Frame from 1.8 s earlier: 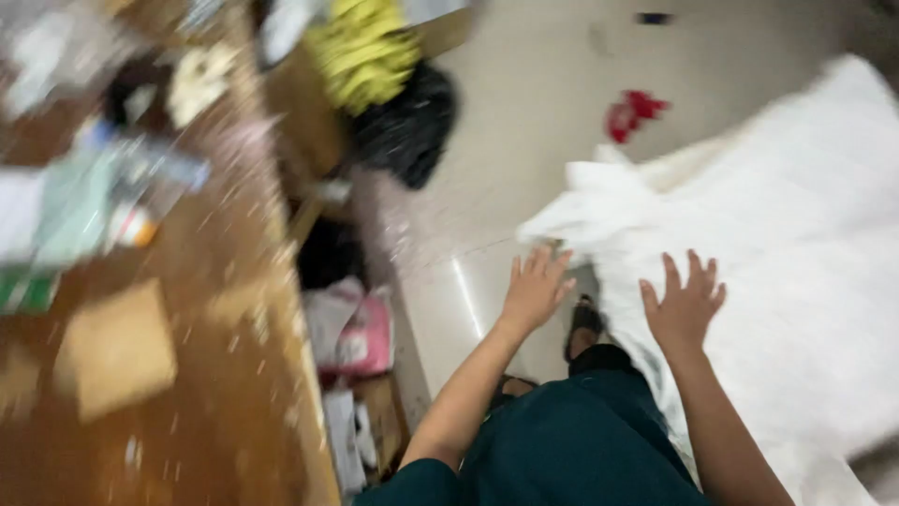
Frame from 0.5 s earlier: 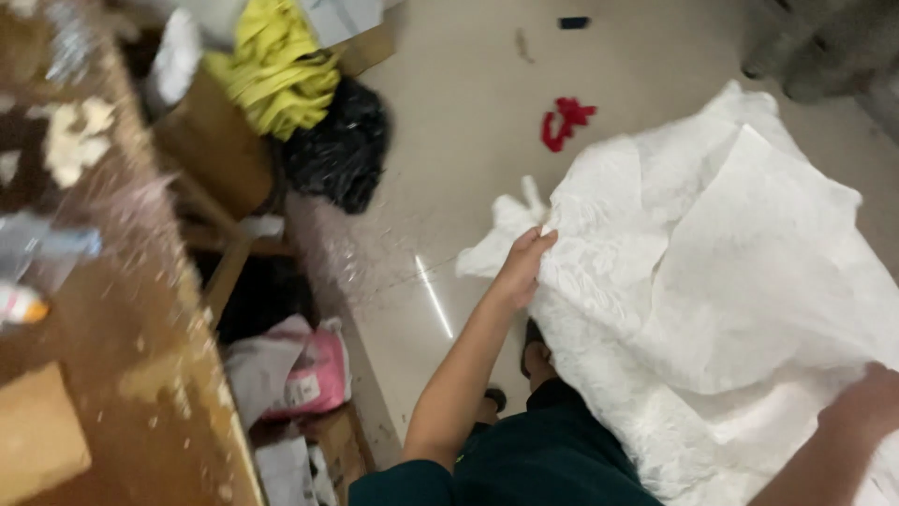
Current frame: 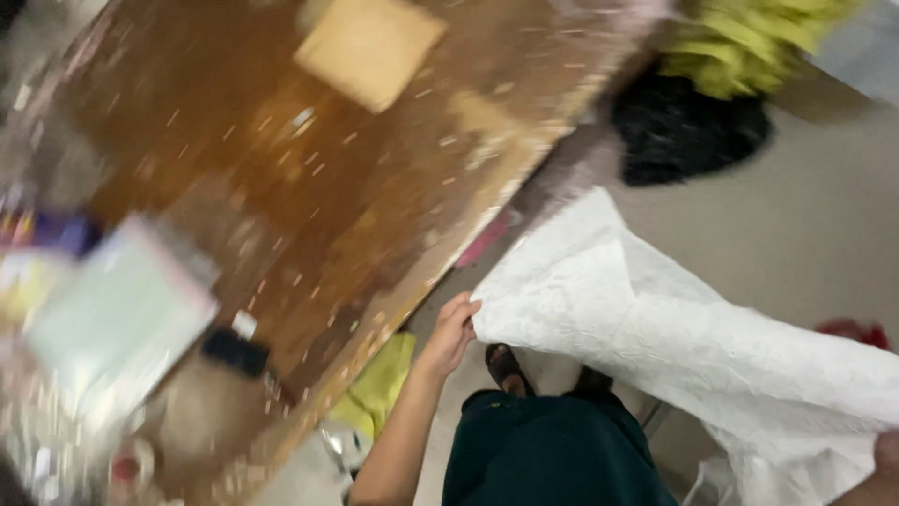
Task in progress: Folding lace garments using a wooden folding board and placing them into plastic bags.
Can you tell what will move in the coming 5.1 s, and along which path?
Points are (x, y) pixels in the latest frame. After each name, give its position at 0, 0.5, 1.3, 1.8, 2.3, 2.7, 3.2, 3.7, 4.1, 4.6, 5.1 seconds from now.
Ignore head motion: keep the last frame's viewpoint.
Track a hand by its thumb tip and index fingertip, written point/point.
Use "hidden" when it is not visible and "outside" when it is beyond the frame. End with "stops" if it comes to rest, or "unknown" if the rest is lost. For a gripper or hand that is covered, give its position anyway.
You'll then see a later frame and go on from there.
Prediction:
white lace garment: (674, 330) (439, 222) (364, 176) (169, 77) (184, 10) (309, 108) (314, 101) (334, 117) (351, 126) (360, 129) (356, 144)
left hand: (476, 305)/(482, 306) (319, 328)/(324, 354) (207, 208)/(202, 204) (35, 102)/(65, 125) outside (281, 251)/(286, 255) (280, 258)/(286, 260) (301, 258)/(309, 262) (323, 274)/(330, 281) (339, 287)/(343, 290) (324, 299)/(315, 308)

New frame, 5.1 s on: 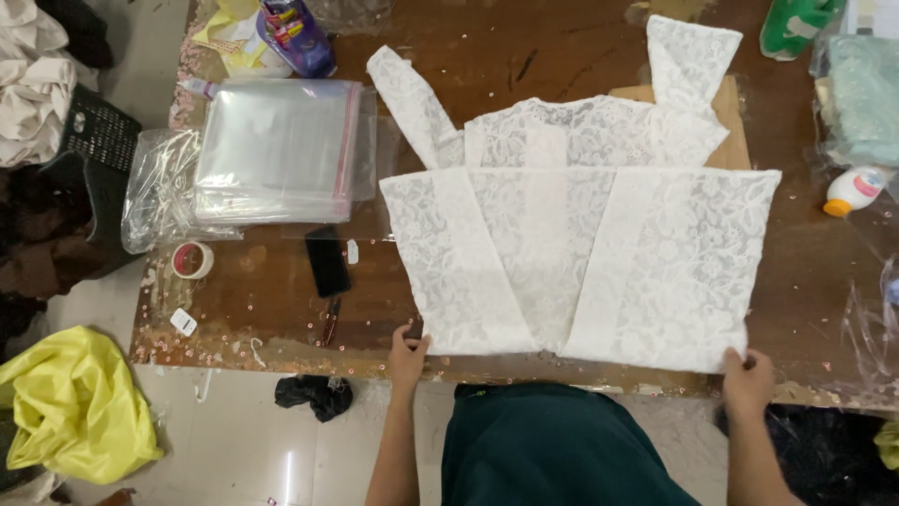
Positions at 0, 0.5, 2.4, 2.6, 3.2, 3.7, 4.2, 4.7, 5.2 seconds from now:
white lace garment: (573, 236) (577, 245) (577, 245) (577, 245) (577, 245) (577, 245) (577, 245) (571, 254) (572, 262)
wooden folding board: (723, 126) (723, 126) hidden hidden (597, 249) (569, 151) (563, 151) (574, 142) (574, 142)
left hand: (424, 334)/(410, 325) (544, 340)/(537, 313) (572, 343)/(579, 318) (571, 329)/(578, 307) (542, 269)/(535, 252) (522, 181)/(508, 166) (495, 206)/(491, 189) (429, 316)/(420, 307) (504, 319)/(508, 291)
right hand: (734, 349)/(750, 353) (573, 355)/(568, 325) unknown

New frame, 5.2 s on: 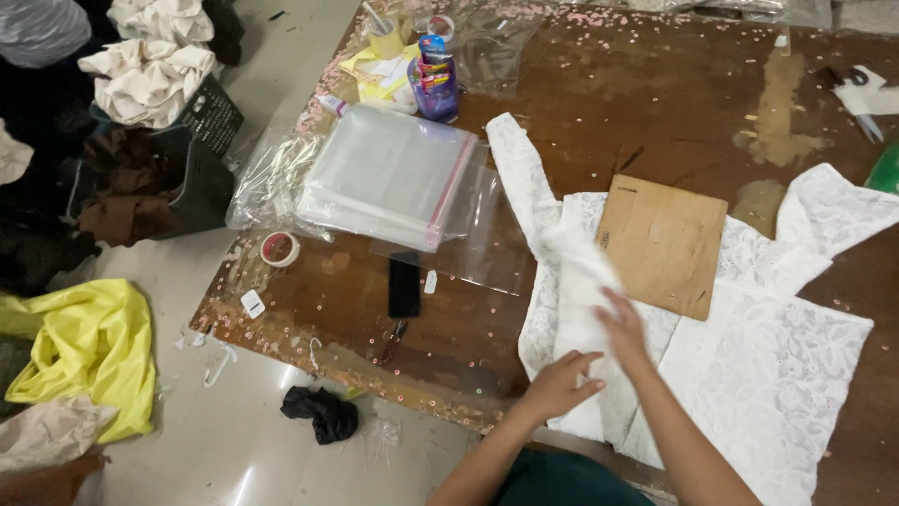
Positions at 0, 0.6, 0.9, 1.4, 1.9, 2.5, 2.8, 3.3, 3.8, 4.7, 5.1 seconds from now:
white lace garment: (660, 344) (677, 327) (666, 308) (713, 345) (721, 350) (711, 361) (707, 354) (705, 346) (708, 363) (694, 360) (694, 360)
left hand: (604, 382)/(605, 356) (554, 355)/(546, 349) (525, 360)/(516, 334) (624, 394)/(623, 356) (583, 445)/(577, 401) (570, 422)/(591, 408) (581, 432)/(604, 409) (582, 438)/(608, 401) (599, 440)/(623, 419) (598, 443)/(613, 419) (605, 442)/(616, 413)
right hand: (596, 311)/(602, 291) (576, 282)/(578, 276) (522, 248)/(533, 234) (652, 337)/(671, 321) (609, 435)/(604, 427) (626, 417)/(622, 419) (583, 299)/(586, 295) (719, 291)/(740, 271) (848, 422)/(866, 408) (626, 458)/(625, 445) (703, 453)/(701, 446)

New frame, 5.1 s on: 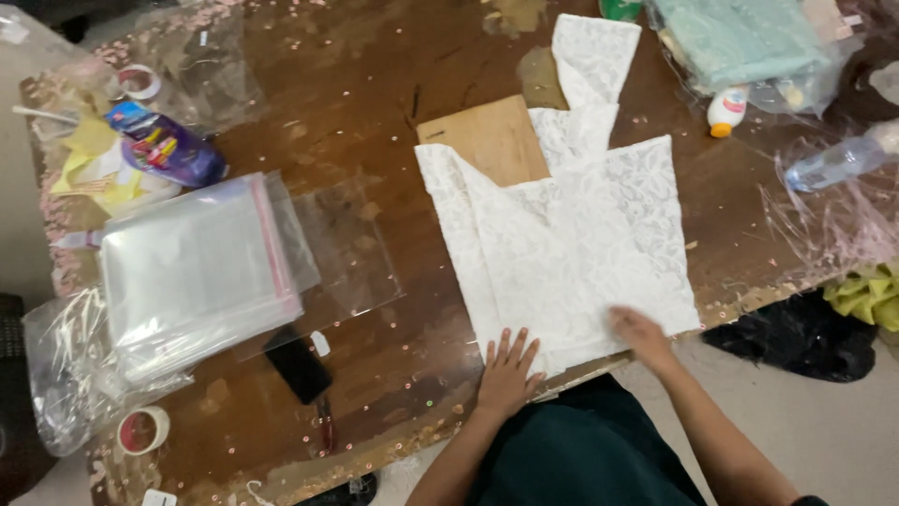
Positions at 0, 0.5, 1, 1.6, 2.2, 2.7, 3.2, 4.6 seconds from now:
white lace garment: (562, 253) (567, 250) (539, 231) (516, 238) (504, 253) (502, 256) (497, 243) (492, 226)
left hand: (544, 374)/(538, 342) (542, 344)/(538, 329) (520, 297)/(507, 282) (574, 326)/(563, 341) (533, 339)/(512, 316) (513, 332)/(496, 316) (431, 271)/(420, 259) (557, 203)/(554, 181)
right hand: (614, 325)/(612, 316) (618, 218)/(632, 190) (499, 275)/(493, 253) (541, 165)/(544, 153) (544, 339)/(531, 309) (546, 221)/(555, 214) (435, 282)/(422, 268) (490, 219)/(493, 208)

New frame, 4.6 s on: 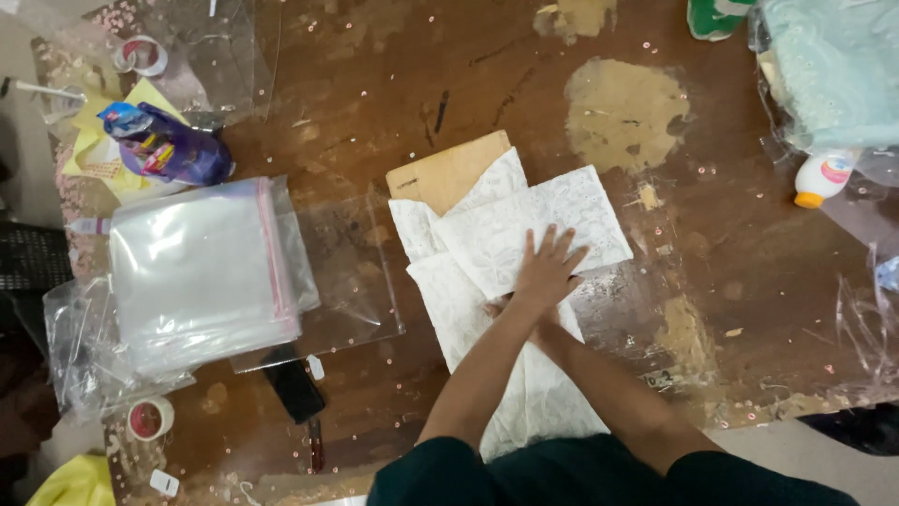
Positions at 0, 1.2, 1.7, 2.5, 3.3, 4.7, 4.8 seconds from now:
white lace garment: (506, 288) (501, 327) (490, 284) (514, 379) (534, 374) (540, 341) (538, 327)
wooden folding board: (449, 174) (449, 174) (436, 208) (473, 303) (561, 448) (585, 419) (593, 390)
left hand: (583, 281)/(584, 251) (437, 405)/(446, 379) (447, 347)/(444, 337) (447, 399)/(431, 392) (459, 437)/(465, 428) (509, 400)/(490, 390) (515, 390)/(496, 382)
right hand: (501, 295)/(508, 277) (597, 349)/(590, 318) (547, 306)/(552, 299) (566, 367)/(586, 354) (590, 364)/(571, 346) (578, 428)/(586, 417) (590, 403)/(601, 388)

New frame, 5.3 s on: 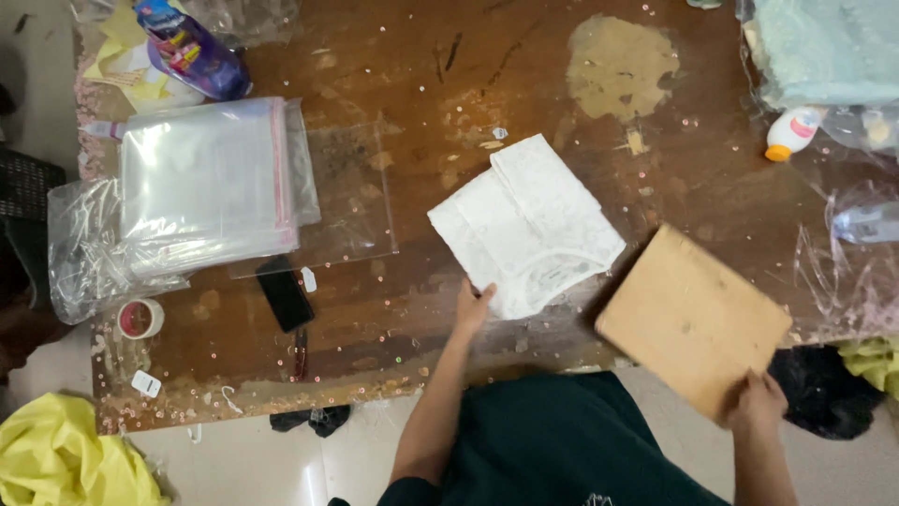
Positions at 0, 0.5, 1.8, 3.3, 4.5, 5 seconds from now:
white lace garment: (527, 229) (501, 307) (536, 264) (562, 333) (520, 317) (513, 314)
wooden folding board: (692, 323) (632, 165) stops
clear plastic bag: (340, 194) (340, 194) (331, 191) (485, 228) (439, 235) (460, 225)
left hand: (492, 286)/(477, 276) (456, 330)/(444, 323) (388, 231)/(369, 224) (506, 291)/(529, 283) (521, 294)/(533, 273) (551, 316)/(558, 295)
right hand: (749, 372)/(758, 370) (587, 251)/(603, 241) (529, 223)/(547, 220) (525, 310)/(529, 296) (517, 276)/(525, 271) (511, 279)/(524, 262)

